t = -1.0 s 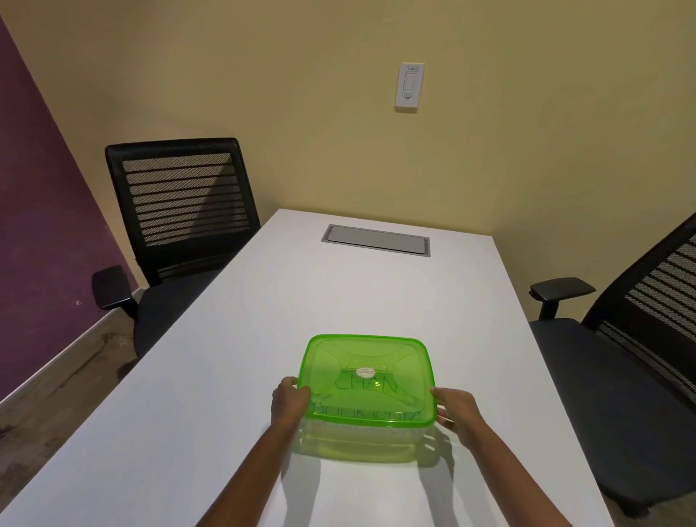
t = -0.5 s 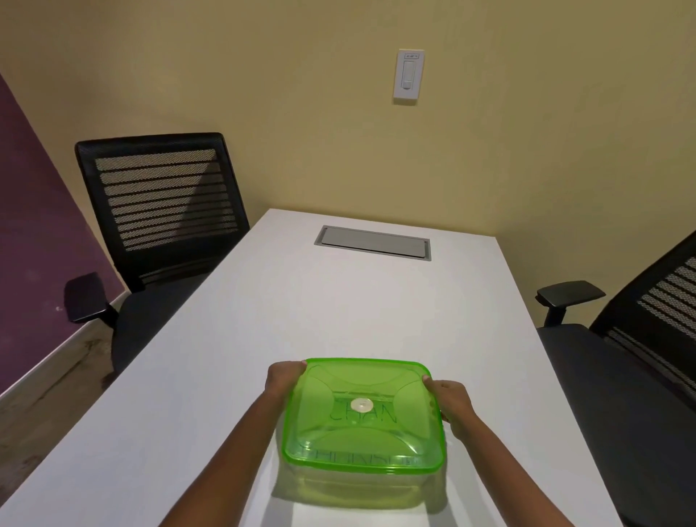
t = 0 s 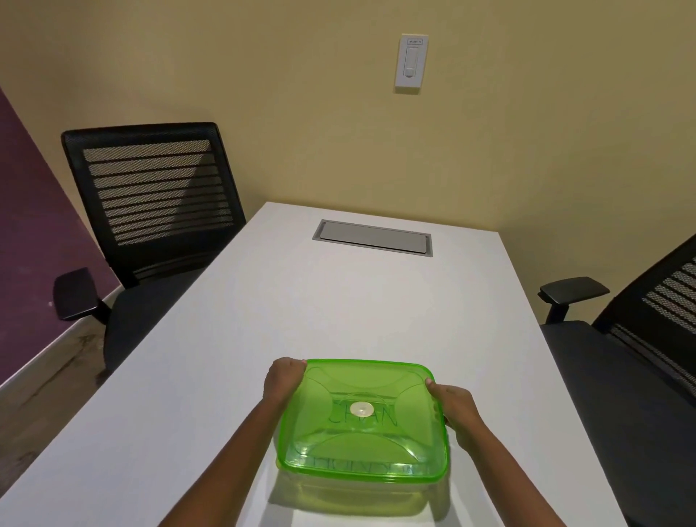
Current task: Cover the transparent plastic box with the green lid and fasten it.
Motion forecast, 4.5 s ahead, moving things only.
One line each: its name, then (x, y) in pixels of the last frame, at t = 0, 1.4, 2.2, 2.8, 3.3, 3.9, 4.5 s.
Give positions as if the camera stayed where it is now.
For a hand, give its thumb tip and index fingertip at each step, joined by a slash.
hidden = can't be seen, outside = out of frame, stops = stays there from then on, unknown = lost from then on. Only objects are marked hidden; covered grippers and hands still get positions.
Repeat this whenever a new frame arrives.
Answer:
left hand: (301, 363)/(299, 373) (404, 368)/(390, 368) (411, 373)/(408, 371) (418, 371)/(406, 374) (379, 389)/(370, 358) (344, 453)/(330, 403) (351, 449)/(337, 405)
right hand: (424, 383)/(428, 403) (419, 386)/(419, 400) (420, 380)/(426, 388) (419, 378)/(435, 391) (411, 392)/(421, 372) (373, 446)/(393, 407) (362, 456)/(384, 414)

